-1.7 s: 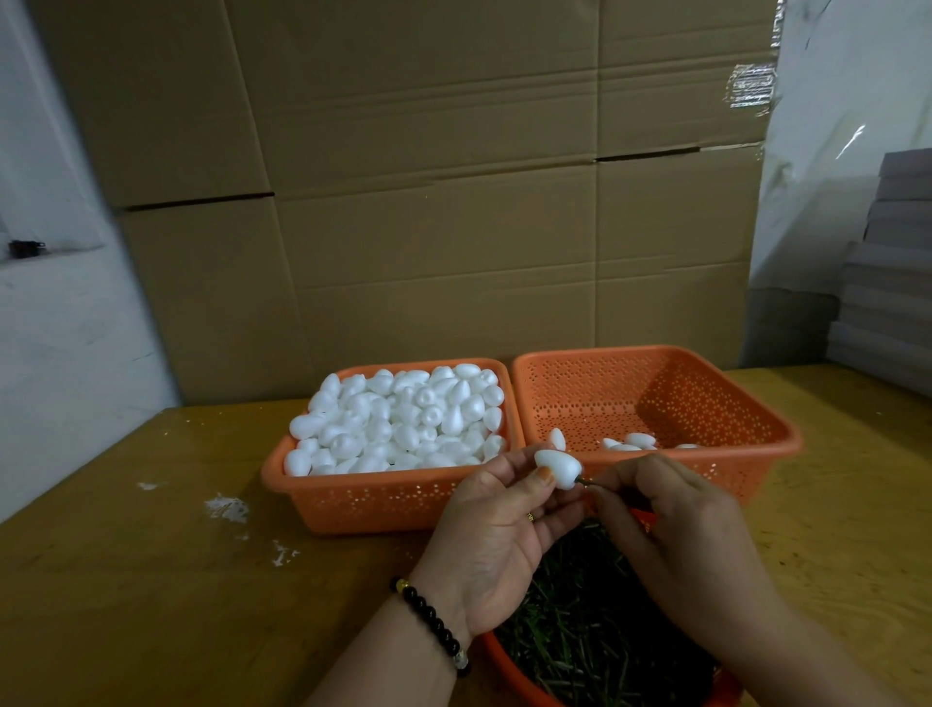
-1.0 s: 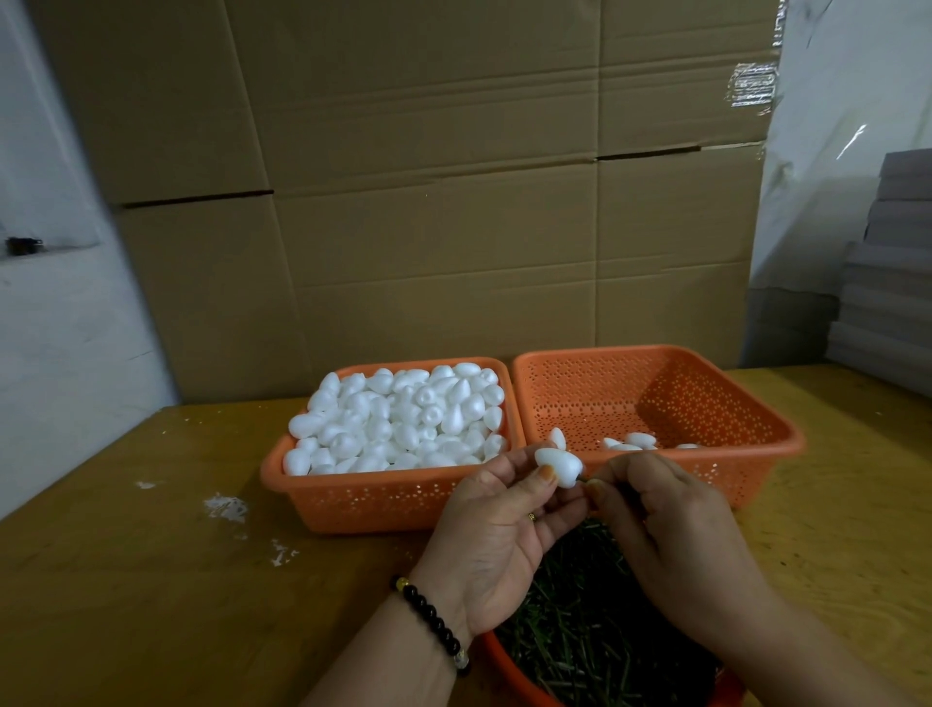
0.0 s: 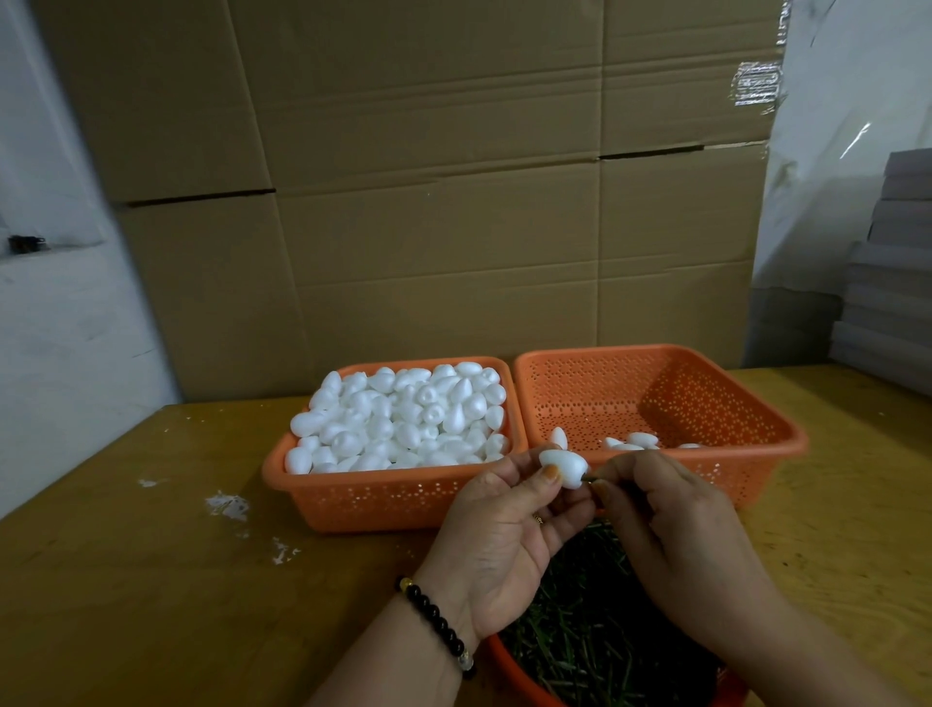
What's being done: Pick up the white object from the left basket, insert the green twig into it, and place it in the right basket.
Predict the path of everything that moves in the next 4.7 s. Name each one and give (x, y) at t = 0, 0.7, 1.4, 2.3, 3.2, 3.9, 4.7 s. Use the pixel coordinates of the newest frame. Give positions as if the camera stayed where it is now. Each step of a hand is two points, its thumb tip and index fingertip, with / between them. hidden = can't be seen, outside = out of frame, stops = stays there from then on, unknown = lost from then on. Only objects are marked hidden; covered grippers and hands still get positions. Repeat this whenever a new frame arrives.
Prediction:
right hand: (597, 496)/(591, 490) (590, 500)/(586, 488) (596, 508)/(604, 495) (598, 487)/(613, 492) (599, 497)/(604, 496) (597, 501)/(602, 512) (597, 510)/(596, 502)

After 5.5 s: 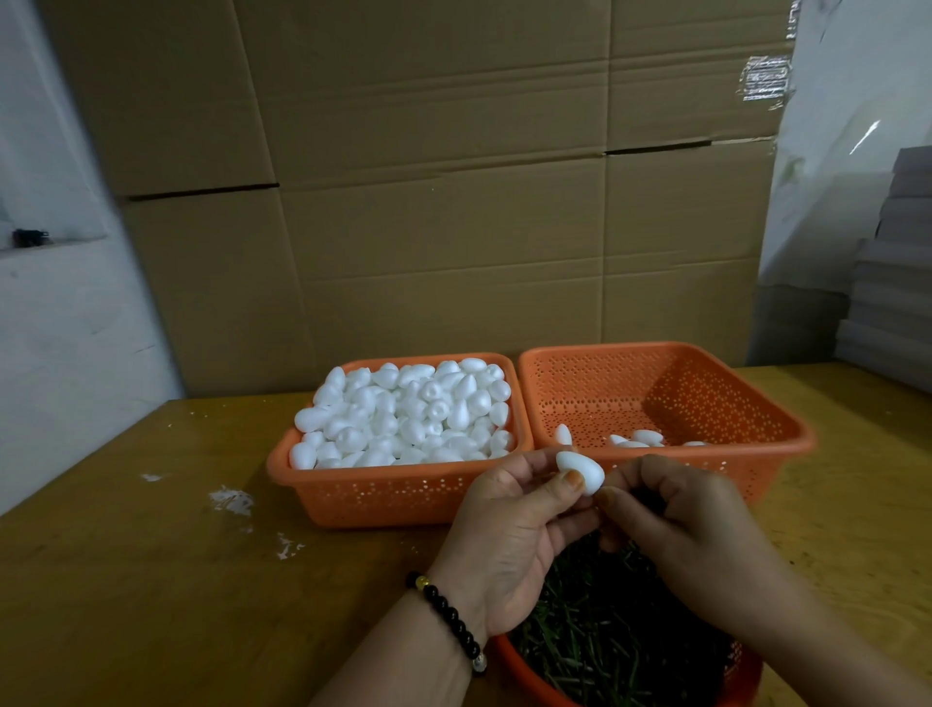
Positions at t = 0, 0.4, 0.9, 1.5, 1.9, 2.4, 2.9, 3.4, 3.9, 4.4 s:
white foam bud: (581, 471) (578, 471) (571, 466) (560, 455) (599, 495) (617, 499) (617, 503) hidden hidden hidden
green twig: hidden hidden (599, 481) (577, 435) hidden hidden hidden hidden hidden hidden
left hand: (585, 478)/(588, 453) (583, 476)/(585, 451) (578, 470)/(583, 452) (567, 451)/(573, 449) (568, 437)/(564, 425) (620, 485)/(611, 486) (630, 486)/(614, 488) (574, 407)/(571, 380) (477, 444)/(471, 413) (500, 400)/(502, 382)
right hand: (597, 493)/(599, 513) (597, 498)/(596, 504) (596, 512)/(601, 492) (610, 507)/(614, 480) (605, 513)/(611, 493) (666, 478)/(655, 459) (660, 490)/(651, 467) (606, 571)/(598, 552) (585, 611)/(558, 559) (588, 591)/(578, 580)

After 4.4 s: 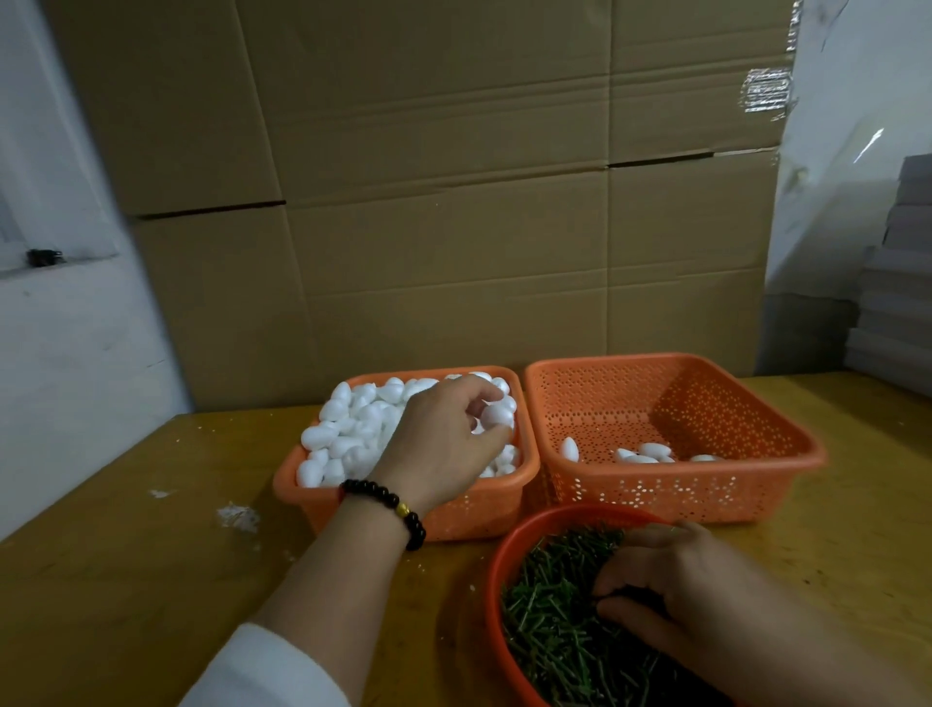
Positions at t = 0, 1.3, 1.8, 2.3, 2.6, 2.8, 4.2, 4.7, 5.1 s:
white foam bud: (497, 417) (562, 474) (563, 474) (564, 477) (556, 472) (553, 471) (576, 490) (582, 494) (584, 495)
green twig: hidden hidden (625, 505) (631, 507) hidden hidden (607, 502) stops
left hand: (505, 417)/(507, 398) (572, 493)/(575, 457) (573, 491)/(581, 456) (565, 478)/(582, 465) (556, 475)/(578, 466) (549, 471)/(574, 467) (581, 488)/(588, 475) (588, 496)/(593, 479) (589, 495)/(592, 482)
right hand: (597, 614)/(586, 601) (628, 531)/(636, 529) (621, 527)/(610, 486) (633, 520)/(631, 504) (631, 515)/(625, 506) (626, 508)/(614, 493) (618, 525)/(608, 505) stops

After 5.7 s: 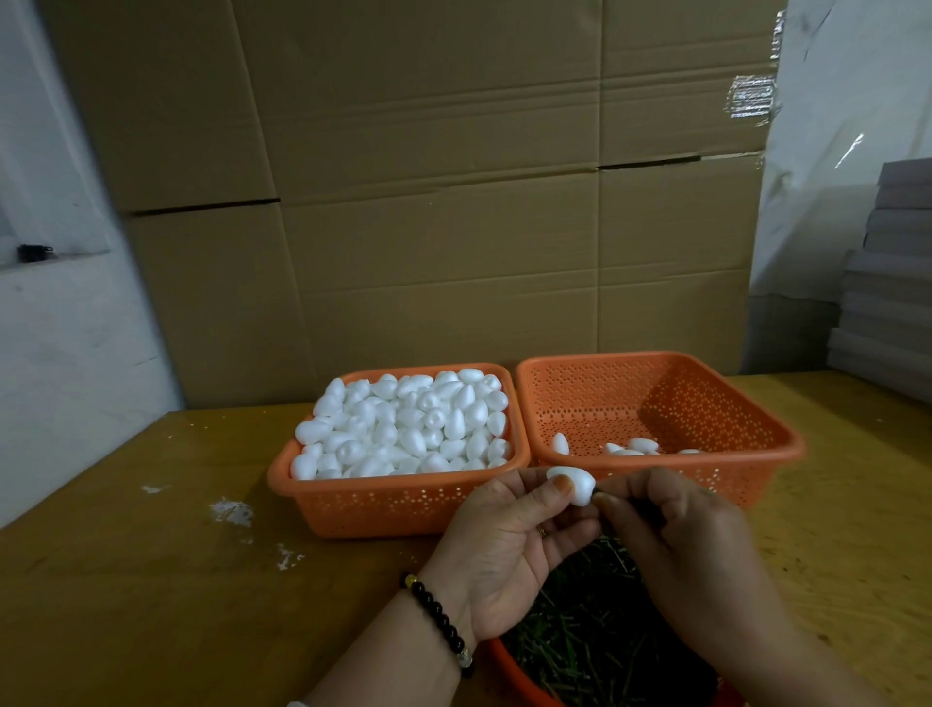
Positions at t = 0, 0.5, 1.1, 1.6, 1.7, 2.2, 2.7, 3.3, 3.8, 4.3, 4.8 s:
white foam bud: (572, 484) (564, 476) (558, 463) (564, 415) (565, 423) hidden hidden hidden hidden hidden hidden
green twig: (599, 494) (596, 485) (567, 444) hidden hidden hidden hidden hidden hidden hidden hidden
white foam bud: hidden hidden hidden hidden hidden hidden hidden (490, 415) (545, 428) (541, 437) (565, 457)
left hand: (576, 484)/(581, 471) (573, 488)/(573, 451) (568, 481)/(567, 449) (570, 406)/(554, 403) (569, 413)/(562, 409) (546, 394)/(549, 384) (438, 420)/(441, 407) (507, 433)/(505, 397) (543, 433)/(560, 415) (543, 432)/(558, 435) (573, 451)/(577, 443)
right hand: (598, 509)/(591, 499) (612, 512)/(617, 466) (615, 516)/(610, 490) (579, 570)/(583, 547) (576, 583)/(577, 552) (558, 642)/(525, 569) (561, 642)/(529, 580) (573, 639)/(551, 599) (572, 600)/(574, 569) (586, 540)/(589, 522) (624, 489)/(609, 462)

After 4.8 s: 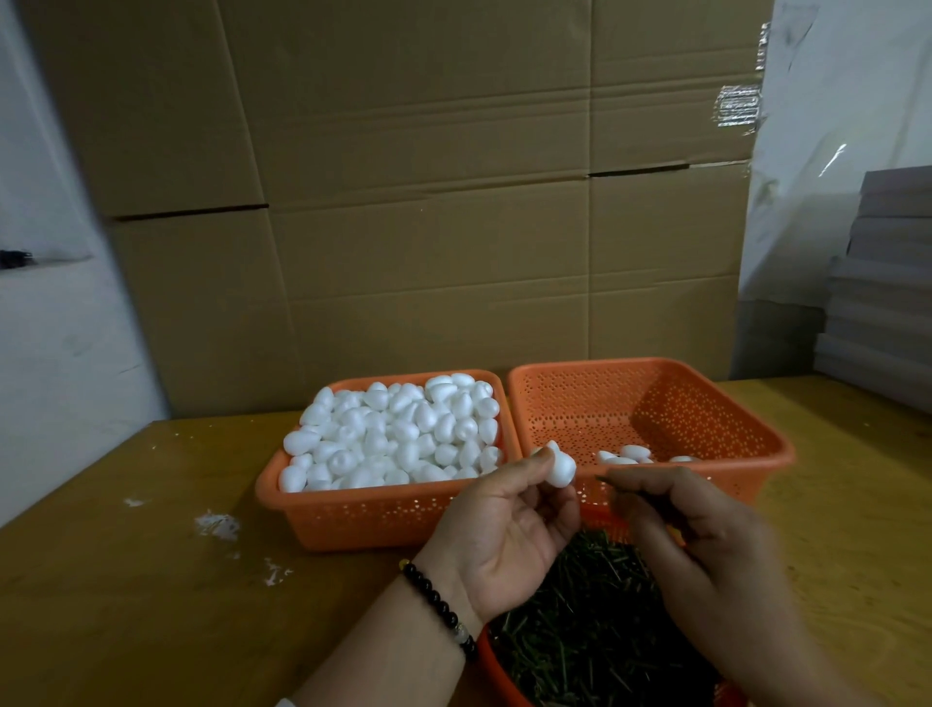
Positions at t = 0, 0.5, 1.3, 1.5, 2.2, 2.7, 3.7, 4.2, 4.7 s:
white foam bud: (558, 468) (566, 473) (584, 488) (585, 487) (584, 487) (581, 479) (570, 419) hidden hidden
green twig: (606, 480) (597, 483) (605, 498) (605, 498) (607, 497) (609, 485) hidden hidden hidden
left hand: (566, 463)/(570, 454) (568, 461)/(578, 460) (589, 473)/(588, 477) (591, 477)/(589, 481) (589, 479)/(589, 476) (583, 479)/(589, 455) (552, 465)/(558, 435) (484, 425)/(482, 394) (466, 421)/(477, 401)
right hand: (617, 500)/(603, 473) (610, 506)/(600, 484) (610, 518)/(607, 501) (610, 517)/(610, 502) (606, 520)/(604, 494) (608, 524)/(620, 459) (616, 556)/(612, 532) (565, 644)/(533, 550) (559, 633)/(541, 592)

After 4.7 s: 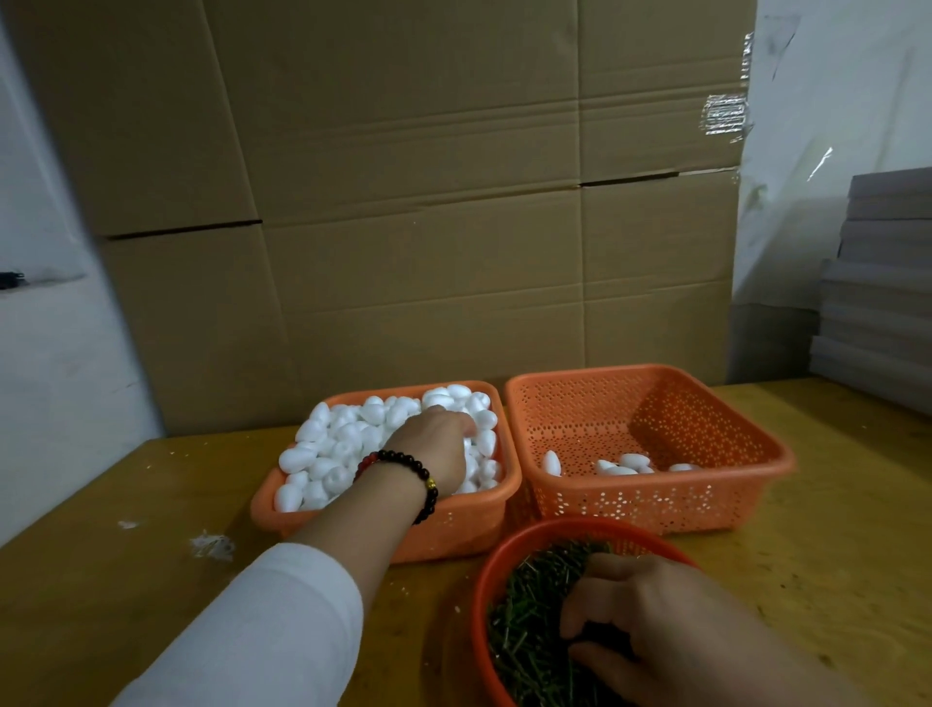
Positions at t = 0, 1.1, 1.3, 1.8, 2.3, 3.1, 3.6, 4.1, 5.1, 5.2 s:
white foam bud: hidden (525, 458) (514, 444) (522, 451) (526, 462) (533, 458) (536, 463) (547, 480) (575, 501) (574, 501)
left hand: (463, 434)/(474, 413) (529, 475)/(537, 437) (514, 452)/(536, 417) (520, 457)/(544, 415) (540, 491)/(553, 435) (536, 466)/(557, 440) (535, 461)/(564, 457) (551, 483)/(574, 472) (586, 510)/(599, 500) (587, 508)/(599, 504)
right hand: (562, 652)/(543, 609) (573, 657)/(568, 641) (574, 653)/(572, 638) (587, 643)/(580, 625) (587, 636)/(580, 621) (592, 560)/(606, 560) (597, 539)/(591, 488) (610, 533)/(589, 493) (603, 535)/(609, 521) (602, 533)/(606, 522)

